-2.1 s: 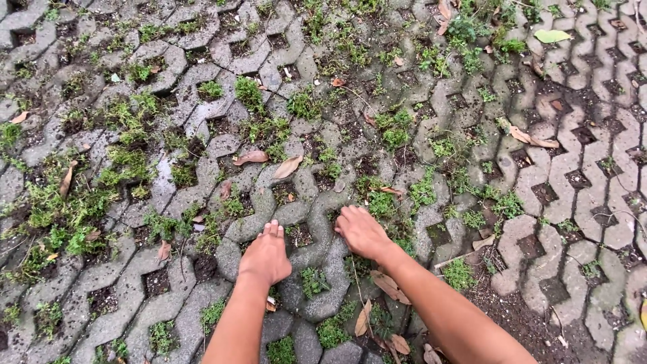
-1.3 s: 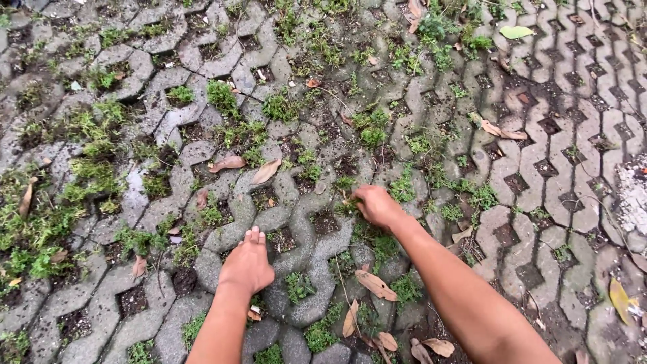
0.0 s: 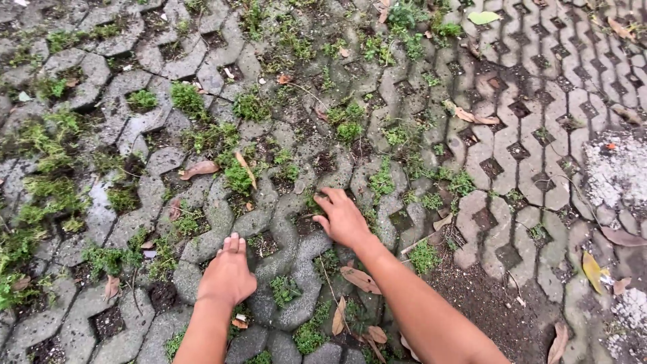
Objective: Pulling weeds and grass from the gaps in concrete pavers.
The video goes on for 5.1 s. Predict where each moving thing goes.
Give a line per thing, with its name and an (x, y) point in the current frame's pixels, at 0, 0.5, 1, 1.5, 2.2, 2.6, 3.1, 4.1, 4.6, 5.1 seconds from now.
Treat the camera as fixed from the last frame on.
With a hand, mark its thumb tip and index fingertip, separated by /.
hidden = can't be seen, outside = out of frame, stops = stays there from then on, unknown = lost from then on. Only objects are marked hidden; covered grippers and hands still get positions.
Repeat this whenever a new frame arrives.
left hand: (243, 269)/(240, 238) (242, 268)/(239, 236) (259, 266)/(249, 244) (322, 261)/(325, 251) (323, 256)/(323, 236) (316, 243)/(330, 224) stops
right hand: (315, 216)/(318, 197) (321, 219)/(322, 192) (370, 246)/(362, 240) (426, 236)/(428, 212) (400, 248)/(397, 239) (383, 188)/(393, 173) (396, 178)/(397, 180) (385, 170)/(390, 155) (414, 147)/(415, 147) (396, 140)/(397, 141)

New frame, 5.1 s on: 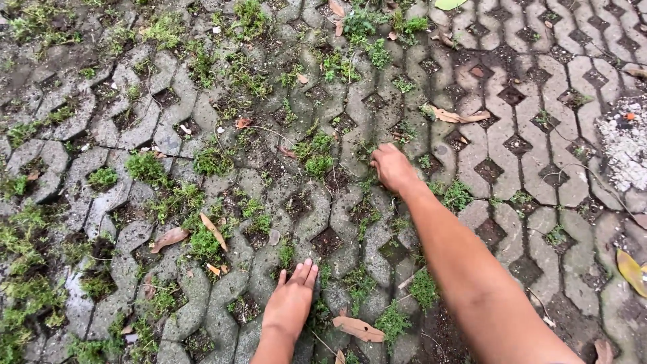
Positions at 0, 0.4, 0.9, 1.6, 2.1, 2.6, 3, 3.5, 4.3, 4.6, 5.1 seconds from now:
small green weed tuft: (368, 154) (368, 151) (377, 168) (398, 173) (402, 176) (402, 176) (402, 176) hidden hidden hidden hidden
right hand: (372, 161)/(375, 160) (379, 154)/(383, 141) (377, 165)/(380, 165) (400, 178)/(397, 174) (384, 213)/(390, 215) (370, 216)/(368, 209) (362, 210)/(366, 194) (403, 180)/(405, 175) (367, 231)/(369, 220) (362, 230)/(365, 227) (397, 225)/(397, 215)

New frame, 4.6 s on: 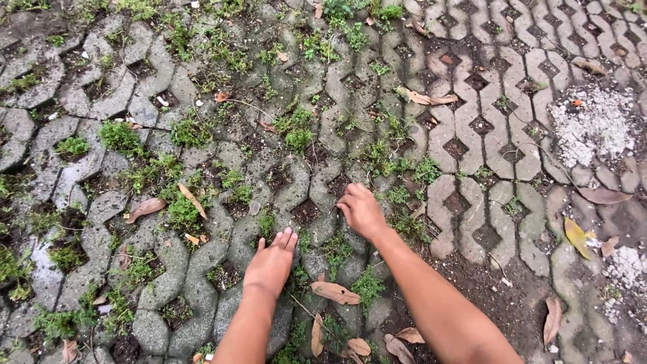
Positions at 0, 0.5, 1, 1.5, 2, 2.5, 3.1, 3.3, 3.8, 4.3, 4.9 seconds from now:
round fine-leaved weed clump: (394, 258) (394, 258) (394, 258) (394, 258) (393, 255) (398, 252) (433, 221) (418, 224) (449, 224) (447, 234) (447, 234)
right hand: (338, 206)/(341, 204) (371, 202)/(372, 193) (368, 205)/(367, 196) (402, 231)/(397, 225) (389, 271)/(390, 241) (429, 230)/(428, 229) (438, 218)/(434, 211) (419, 229)/(421, 224) (446, 231)/(464, 221) (362, 289)/(357, 272) (376, 276)/(383, 252)

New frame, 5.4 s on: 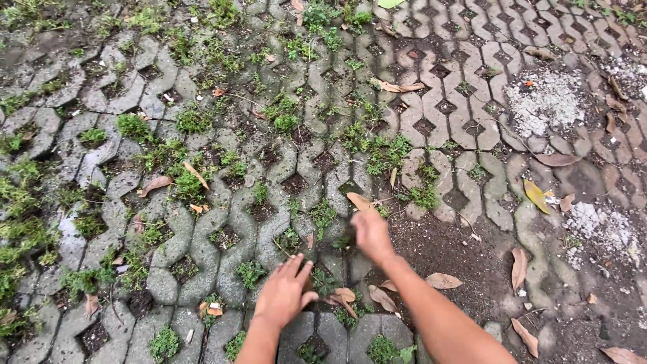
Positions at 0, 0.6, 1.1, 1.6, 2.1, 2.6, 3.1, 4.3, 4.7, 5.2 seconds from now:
left hand: (318, 293)/(310, 259) (309, 286)/(310, 284) (292, 277)/(286, 274) (283, 302)/(279, 280) stops
right hand: (358, 219)/(355, 221) (334, 241)/(337, 238) (342, 218)/(350, 197) (326, 219)/(322, 215) (328, 204)/(330, 186) (344, 170)/(345, 167) (318, 214)/(319, 205) (320, 209)/(323, 195) (319, 207)/(323, 207) (317, 230)/(318, 211)

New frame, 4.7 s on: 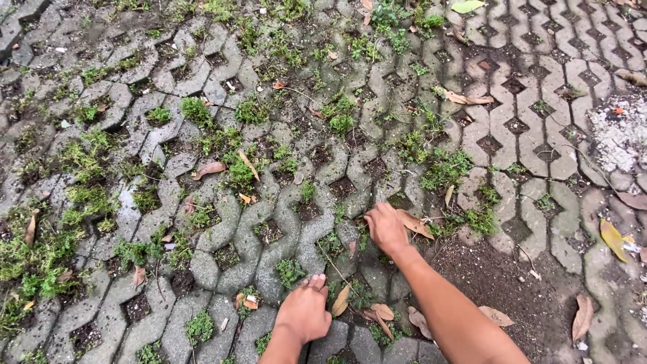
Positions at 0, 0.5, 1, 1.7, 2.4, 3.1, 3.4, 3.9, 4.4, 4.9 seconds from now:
dense green weed tuft: (342, 123) (342, 123) (342, 123) (342, 123) (342, 123) (342, 123) (342, 123) (342, 123) (342, 123) (331, 114)
left hand: (322, 311)/(319, 287) (324, 311)/(319, 288) (323, 310)/(319, 289) (320, 307)/(321, 284) (321, 308)/(321, 290) (321, 307)/(321, 287) (323, 308)/(323, 288) (317, 310)/(321, 297) (306, 269)/(293, 218) (304, 268)/(289, 220)
right hand: (367, 217)/(370, 218) (362, 241)/(365, 222) (388, 212)/(387, 217) (350, 227)/(353, 220) (330, 253)/(331, 245) (343, 234)/(339, 234) (394, 178)/(407, 166) (370, 284)/(354, 260) (332, 208)/(333, 191) (344, 127)/(346, 111)

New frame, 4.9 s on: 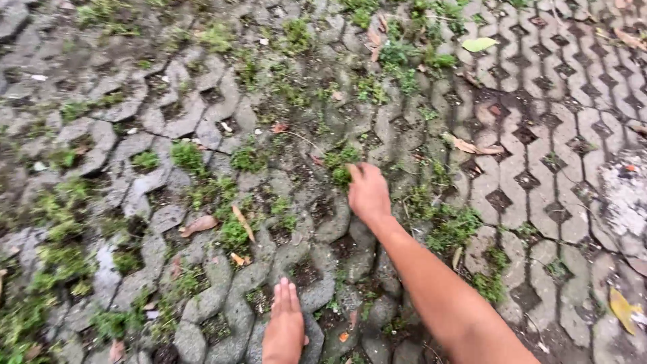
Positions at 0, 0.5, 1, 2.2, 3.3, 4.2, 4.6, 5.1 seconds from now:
bushy green weed clump: (234, 234) (234, 234) (234, 234) (234, 234) (234, 234) (234, 234) (234, 234) (294, 191)
dense green weed tuft: (343, 174) (396, 169) stops
dark green leafy weed: (113, 324) (113, 324) (113, 324) (113, 324) (113, 324) (139, 292) (136, 290) hidden
left hand: (303, 343)/(288, 284) (303, 341)/(291, 284) (296, 332)/(287, 281) outside outside outside outside outside
right hand: (355, 183)/(358, 164) (415, 200)/(415, 188) (411, 245)/(407, 220) outside outside (196, 272)/(189, 270) (153, 289)/(144, 279) (304, 197)/(305, 184)

